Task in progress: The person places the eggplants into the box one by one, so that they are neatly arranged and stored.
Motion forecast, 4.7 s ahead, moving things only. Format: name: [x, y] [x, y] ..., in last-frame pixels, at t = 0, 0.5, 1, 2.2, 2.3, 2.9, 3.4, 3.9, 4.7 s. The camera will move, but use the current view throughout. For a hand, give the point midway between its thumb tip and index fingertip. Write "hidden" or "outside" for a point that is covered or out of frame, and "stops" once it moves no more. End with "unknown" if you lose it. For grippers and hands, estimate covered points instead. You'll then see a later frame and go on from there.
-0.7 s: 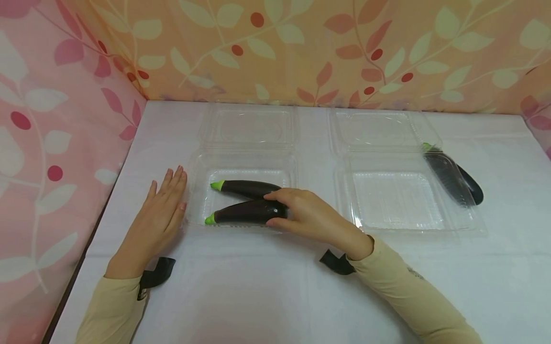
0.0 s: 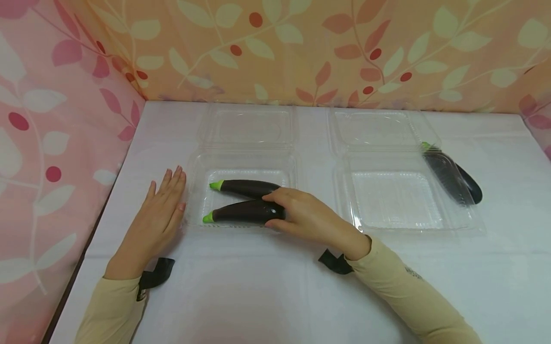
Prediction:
right hand: [264, 213] [264, 213] [265, 214] [281, 210] [284, 209] [304, 204] [326, 201] [341, 196] [329, 156]

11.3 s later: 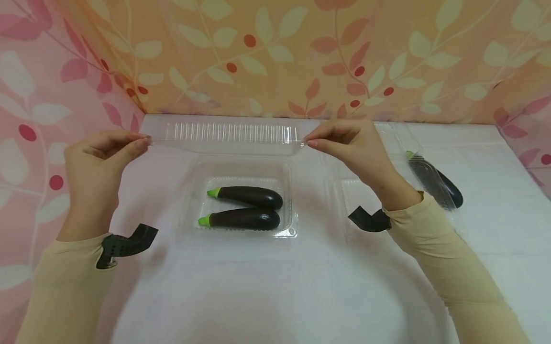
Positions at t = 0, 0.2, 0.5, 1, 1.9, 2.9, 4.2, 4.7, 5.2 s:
clear plastic clamshell box: [236, 177] [236, 179] [235, 184] [235, 186] [237, 191] [237, 192] [238, 186] [238, 180] [239, 170]
left hand: [142, 137] [141, 146] [145, 165] [144, 182] [150, 210] [168, 216] [177, 221] [179, 212] [182, 203]
right hand: [307, 143] [307, 152] [308, 165] [305, 187] [298, 218] [291, 230] [295, 219] [294, 210] [295, 199]

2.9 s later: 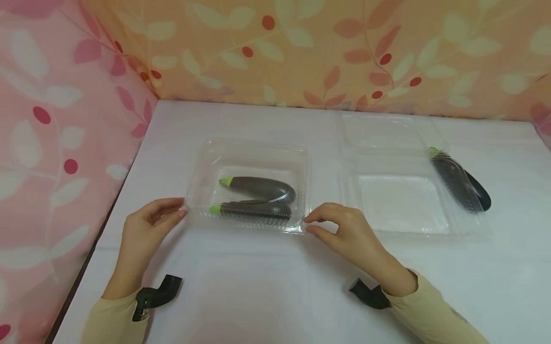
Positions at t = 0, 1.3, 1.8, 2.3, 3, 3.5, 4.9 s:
clear plastic clamshell box: [250, 185] [251, 179] [251, 173] [252, 162] stops
left hand: [180, 207] [189, 213] [191, 204] [195, 194] [188, 200] [258, 239] [366, 186]
right hand: [305, 228] [310, 217] [310, 207] [311, 196] [348, 190] [409, 181] [494, 187]

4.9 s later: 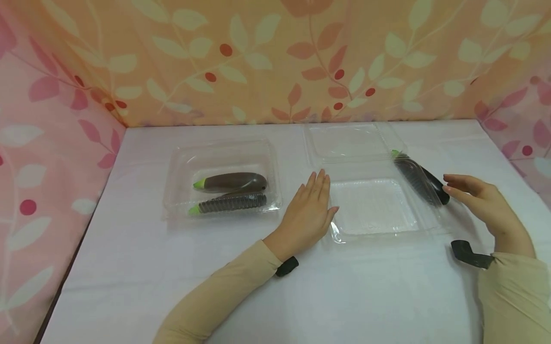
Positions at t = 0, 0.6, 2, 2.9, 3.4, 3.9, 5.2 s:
dark purple eggplant with green stem: [423, 179] [421, 179] [424, 176] [437, 166] [442, 160] [429, 160] [382, 176]
right hand: [447, 182] [436, 184] [439, 183] [455, 177] [460, 171] [448, 170] [404, 185]

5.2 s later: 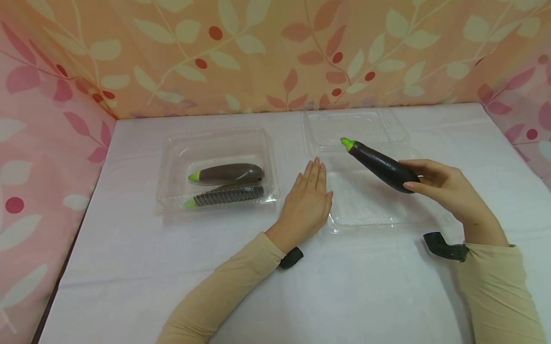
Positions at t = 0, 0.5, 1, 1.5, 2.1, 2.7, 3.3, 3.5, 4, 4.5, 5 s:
dark purple eggplant with green stem: [382, 166] [376, 174] [372, 185] [370, 193] stops
right hand: [405, 175] [398, 180] [393, 189] [387, 196] [386, 199] [388, 194] [394, 187] [398, 183] [430, 173] [431, 140] [412, 134]

